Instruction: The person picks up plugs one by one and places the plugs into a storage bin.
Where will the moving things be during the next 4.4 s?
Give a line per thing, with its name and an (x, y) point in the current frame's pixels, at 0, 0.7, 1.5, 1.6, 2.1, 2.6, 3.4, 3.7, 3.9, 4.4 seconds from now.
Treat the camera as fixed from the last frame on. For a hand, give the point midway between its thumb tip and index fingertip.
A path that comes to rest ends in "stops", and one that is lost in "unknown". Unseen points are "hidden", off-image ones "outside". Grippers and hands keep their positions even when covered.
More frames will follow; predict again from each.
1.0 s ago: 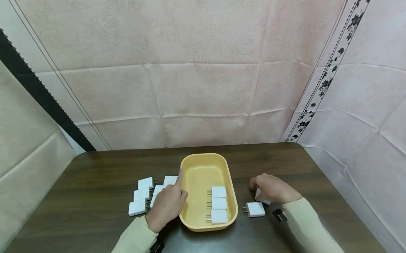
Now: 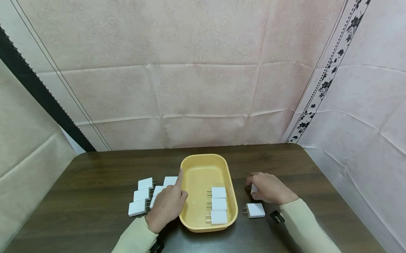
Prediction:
white plug adapter: (254, 189) (246, 183) (235, 178) (233, 178) (227, 178) (220, 180) (216, 183) stops
right hand: (249, 192) (239, 184) (227, 177) (225, 177) (219, 176) (213, 178) (210, 182) stops

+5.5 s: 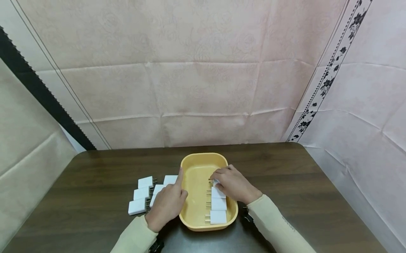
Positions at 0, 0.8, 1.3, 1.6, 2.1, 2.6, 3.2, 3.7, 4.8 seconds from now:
right hand: (211, 183) (211, 184) (213, 184) (212, 184) (212, 185) (216, 189) (226, 183) (234, 185) (249, 216)

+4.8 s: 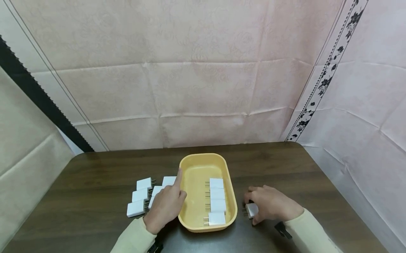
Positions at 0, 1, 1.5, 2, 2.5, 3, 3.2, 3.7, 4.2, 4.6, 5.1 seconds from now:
white plug adapter: (252, 210) (249, 203) (249, 204) (246, 201) (242, 195) (241, 189) (242, 187) (240, 182) (237, 178) (230, 176) (223, 176)
right hand: (249, 217) (246, 205) (245, 206) (243, 204) (237, 195) (236, 188) (237, 187) (235, 181) (231, 178) (224, 176) (217, 176)

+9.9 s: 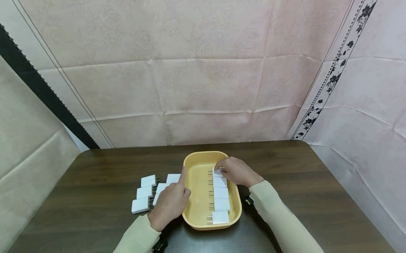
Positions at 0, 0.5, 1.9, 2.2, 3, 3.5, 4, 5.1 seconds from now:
left hand: (185, 176) (185, 176) (185, 176) (185, 176) (185, 176) (182, 173) (166, 170) (175, 179)
right hand: (216, 172) (217, 172) (224, 166) (225, 170) stops

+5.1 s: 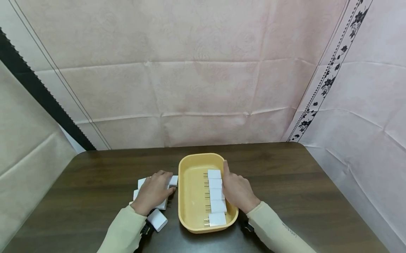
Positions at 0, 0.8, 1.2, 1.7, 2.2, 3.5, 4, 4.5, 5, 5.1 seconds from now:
white plug adapter: (173, 181) (174, 181) (172, 181) (171, 177) (169, 175) (183, 183) (190, 190) (193, 200) (194, 208) (194, 209)
left hand: (172, 181) (172, 182) (173, 181) (172, 177) (170, 175) (186, 184) (192, 191) (195, 202) (196, 210) (196, 212)

